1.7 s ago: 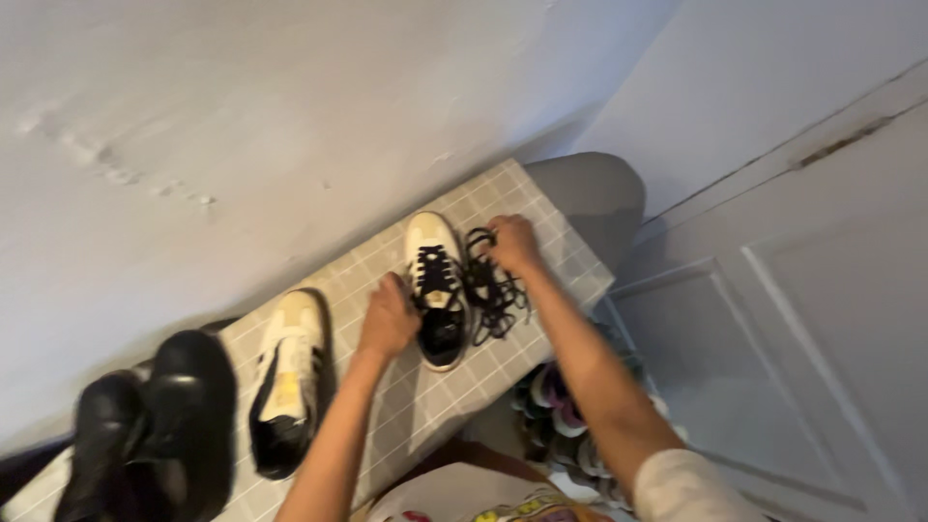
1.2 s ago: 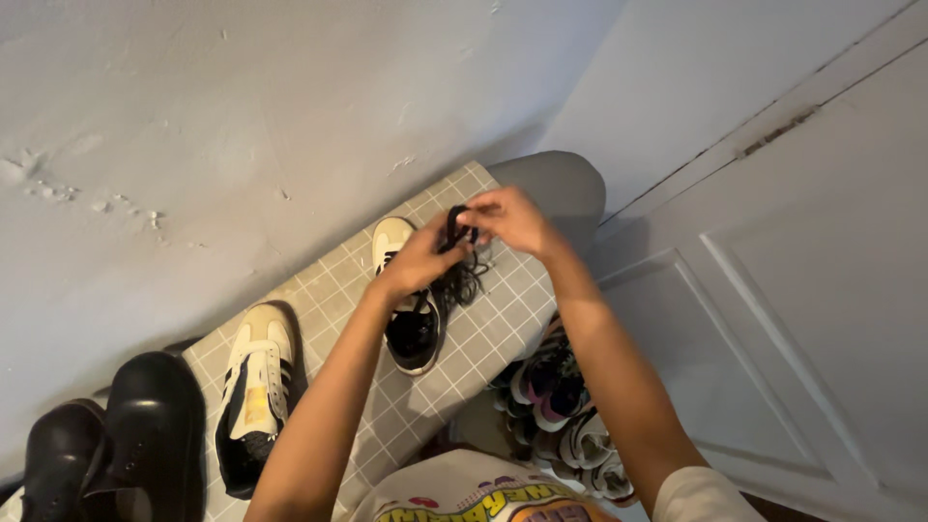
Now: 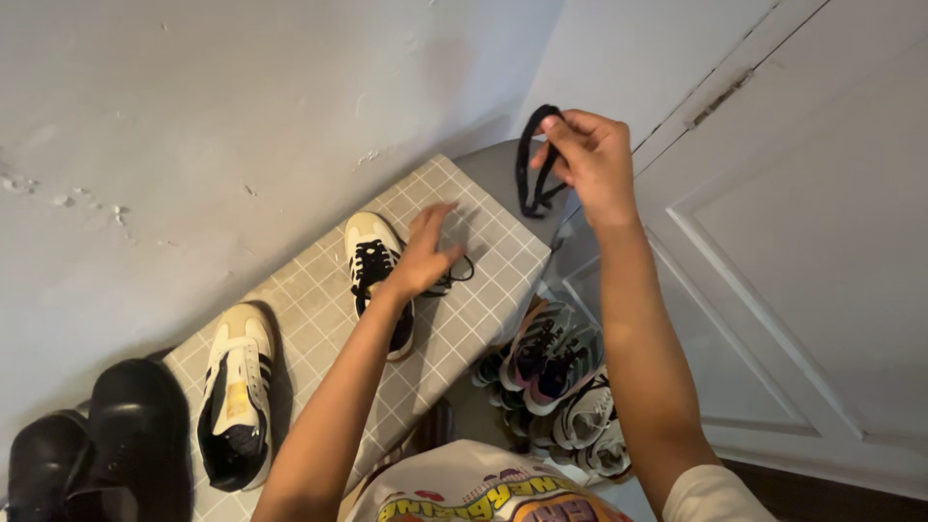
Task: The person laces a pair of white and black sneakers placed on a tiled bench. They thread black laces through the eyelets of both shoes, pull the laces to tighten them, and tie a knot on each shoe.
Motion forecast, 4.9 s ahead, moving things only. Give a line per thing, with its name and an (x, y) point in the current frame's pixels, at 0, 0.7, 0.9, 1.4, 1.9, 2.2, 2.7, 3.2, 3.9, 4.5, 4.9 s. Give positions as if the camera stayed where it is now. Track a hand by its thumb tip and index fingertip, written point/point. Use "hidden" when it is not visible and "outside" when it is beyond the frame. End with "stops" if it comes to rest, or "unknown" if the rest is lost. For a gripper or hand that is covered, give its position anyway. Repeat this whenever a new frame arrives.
black shoelace: (536, 160) (426, 208) (417, 243) (408, 305) (401, 320) (410, 325) (420, 347) (430, 353) (442, 330) stops
white sneaker with black stripes: (238, 397) (238, 397) (238, 397) (238, 397) (238, 397) (238, 397) (343, 348) (354, 345) (364, 338) (377, 340) (379, 342)
left hand: (462, 251)/(455, 203) (364, 254)/(374, 273) (335, 303)/(346, 307) (351, 341)/(359, 329) (372, 330)/(379, 322) (387, 350)/(396, 336) (351, 312)/(332, 295) (371, 322)/(359, 308) (365, 312)/(361, 308) (366, 315)/(361, 313) (375, 318)/(363, 312)
right hand: (545, 115)/(536, 130) (502, 140)/(493, 152) (479, 174)/(474, 187) (443, 265)/(449, 245) (373, 368)/(363, 361) (424, 290)/(415, 290) (430, 264)/(428, 262) (383, 300)/(390, 297) (383, 310)/(390, 309) (377, 313)/(384, 310) (382, 316)/(384, 316)

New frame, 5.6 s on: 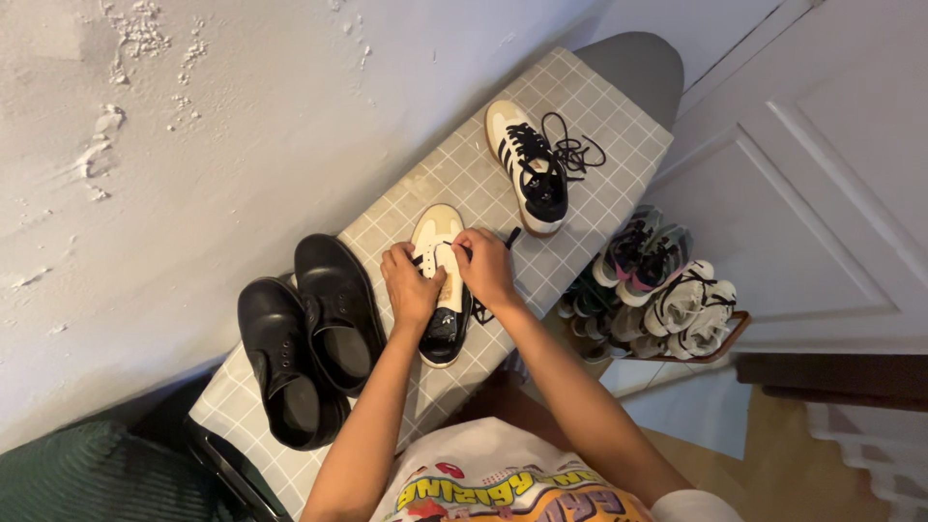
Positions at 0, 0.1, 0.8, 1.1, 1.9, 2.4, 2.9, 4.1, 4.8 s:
black shoelace: (487, 297) (486, 300) (508, 259) (509, 257) (507, 258) (506, 258) (501, 255) (459, 257) (408, 255)
white sneaker with black stripes: (442, 286) (441, 287) (445, 283) (446, 284) (449, 284) (449, 286) (442, 291) (434, 318) (434, 318)
left hand: (441, 271)/(411, 248) (442, 271)/(411, 247) (436, 256)/(426, 239) (432, 250)/(428, 247) (431, 252)/(426, 243) (428, 243)/(428, 238) (401, 241)/(405, 238) (419, 240)/(427, 242) (226, 215)/(243, 239)
right hand: (454, 246)/(457, 243) (454, 246)/(457, 243) (448, 252)/(451, 253) (444, 252)/(448, 254) (441, 250)/(444, 251) (441, 250)/(446, 251) (439, 262)/(446, 252) (450, 260)/(453, 253) (452, 260)/(457, 253)

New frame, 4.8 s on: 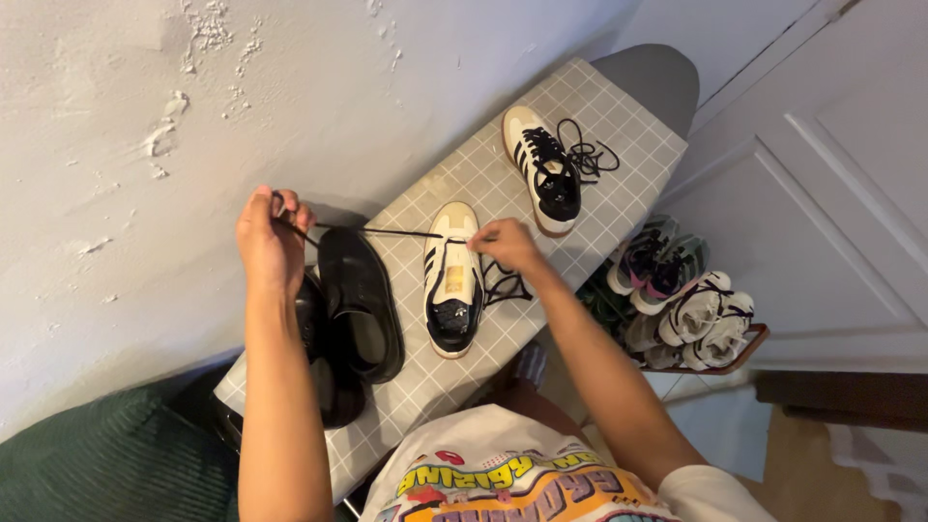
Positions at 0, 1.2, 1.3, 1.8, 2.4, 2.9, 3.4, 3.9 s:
black shoelace: (428, 236) (500, 190) (473, 192) (459, 210) (469, 228) (449, 243) (453, 229) (453, 247)
left hand: (262, 187)/(275, 211) (467, 206)/(466, 220) (473, 192)/(472, 210) (482, 154)/(491, 163) (478, 165)/(489, 171) (478, 146)/(489, 154) (464, 148)/(480, 159) (473, 166)/(484, 175)
right hand: (469, 246)/(474, 240) (571, 150)/(583, 123) (539, 175)/(548, 158) (456, 222)/(455, 219) (470, 191)/(476, 183) (459, 228)/(467, 197) (447, 253)/(451, 249) (504, 180)/(491, 173)

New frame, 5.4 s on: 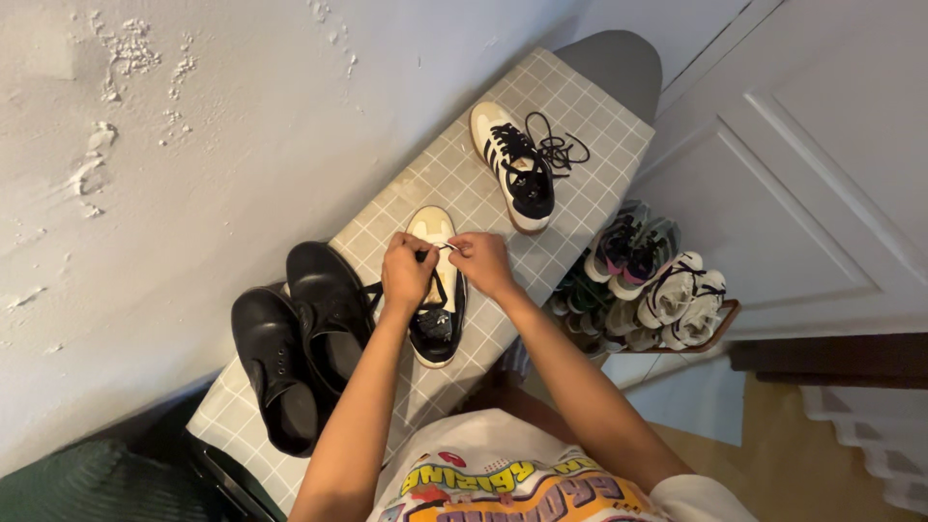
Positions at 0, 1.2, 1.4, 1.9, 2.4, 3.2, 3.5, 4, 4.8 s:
black shoelace: (436, 287) (446, 285) (448, 283) (451, 280) (452, 280) (449, 242) (455, 241) (424, 260) (427, 251)
left hand: (436, 249)/(429, 248) (441, 247)/(440, 245) (440, 244)/(440, 241) (443, 243)/(441, 241) (440, 245)/(442, 244) (437, 260)/(433, 234) (412, 253)/(427, 238) (402, 264)/(398, 258) (357, 235)/(373, 241)
right hand: (451, 254)/(451, 241) (451, 258)/(453, 238) (450, 256)/(453, 237) (447, 256)/(454, 235) (451, 236)/(449, 233) (590, 160)/(587, 154) (684, 155)/(674, 154) (448, 246)/(456, 235) (530, 210)/(522, 224)

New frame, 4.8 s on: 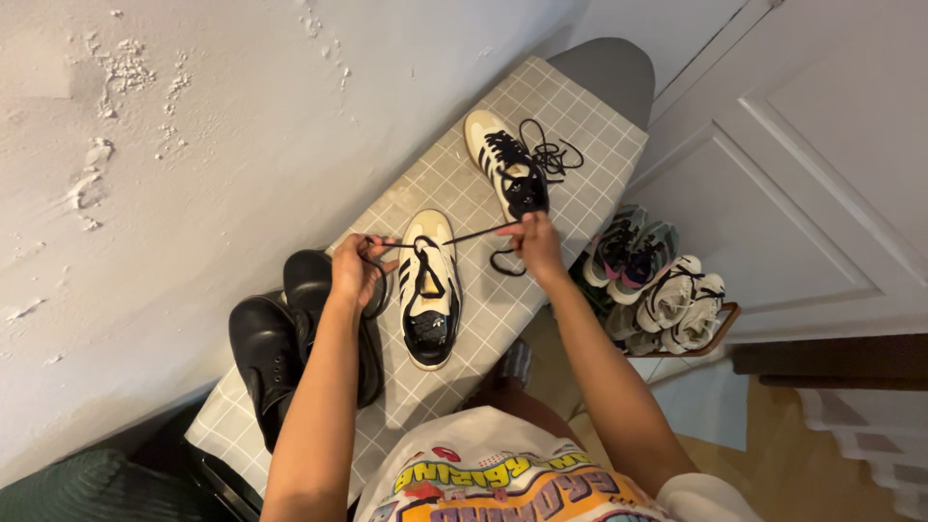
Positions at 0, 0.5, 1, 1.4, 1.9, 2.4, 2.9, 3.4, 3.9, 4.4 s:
black shoelace: (428, 251) (438, 248) (441, 245) (436, 250) (435, 250) (437, 250) (437, 252) (433, 251) (434, 242) (472, 176)
left hand: (359, 236)/(374, 241) (309, 214)/(314, 223) (412, 249)/(404, 239) (418, 245)/(415, 248) (412, 247)/(409, 240) (420, 248)/(417, 249) (419, 247)/(414, 255) (393, 232)/(384, 252) (425, 163)/(438, 187) (463, 93)/(484, 107)
right hand: (528, 210)/(521, 224) (642, 183)/(622, 186) (484, 211)/(483, 214) (447, 240)/(456, 237) (453, 242)/(460, 247) (448, 244)/(459, 244) (453, 244)/(457, 251) (477, 249)/(493, 252) (498, 176)/(501, 205) (533, 103)/(509, 119)

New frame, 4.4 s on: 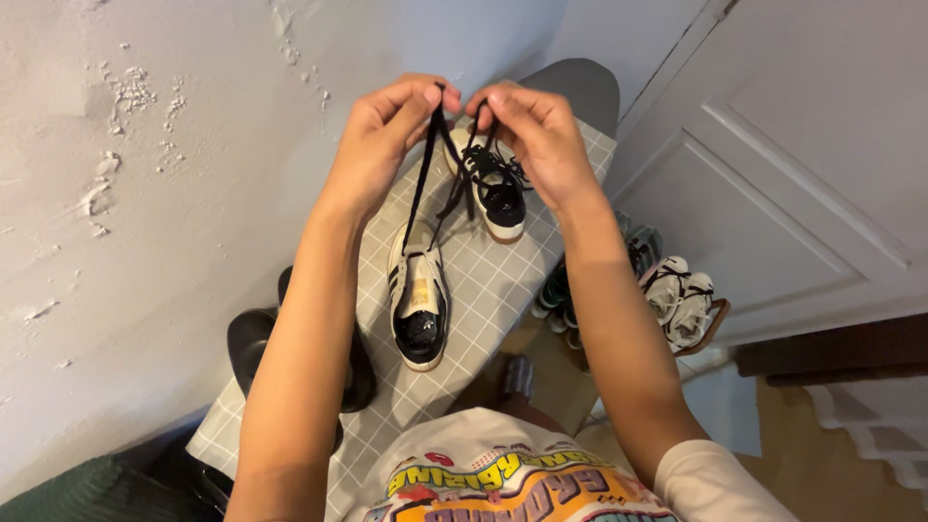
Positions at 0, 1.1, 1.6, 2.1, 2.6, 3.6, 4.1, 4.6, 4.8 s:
black shoelace: (447, 167) (495, 146) (515, 180) (561, 111) (557, 119) (503, 140) (495, 143) (441, 223) (455, 204)
left hand: (431, 89)/(452, 102) (514, 89)/(511, 74) (526, 158)/(536, 145) (542, 129)/(546, 120) (569, 102)/(573, 115) (539, 42)/(539, 70) (395, 222)/(393, 224) (404, 259)/(391, 265) (399, 255)/(397, 256)
right hand: (497, 96)/(478, 113) (516, 70)/(512, 40) (528, 135)/(520, 120) (607, 74)/(597, 67) (618, 32)/(608, 39) (534, 37)/(522, 44) (614, 11)/(600, 17) (454, 199)/(449, 195) (415, 261)/(413, 248)

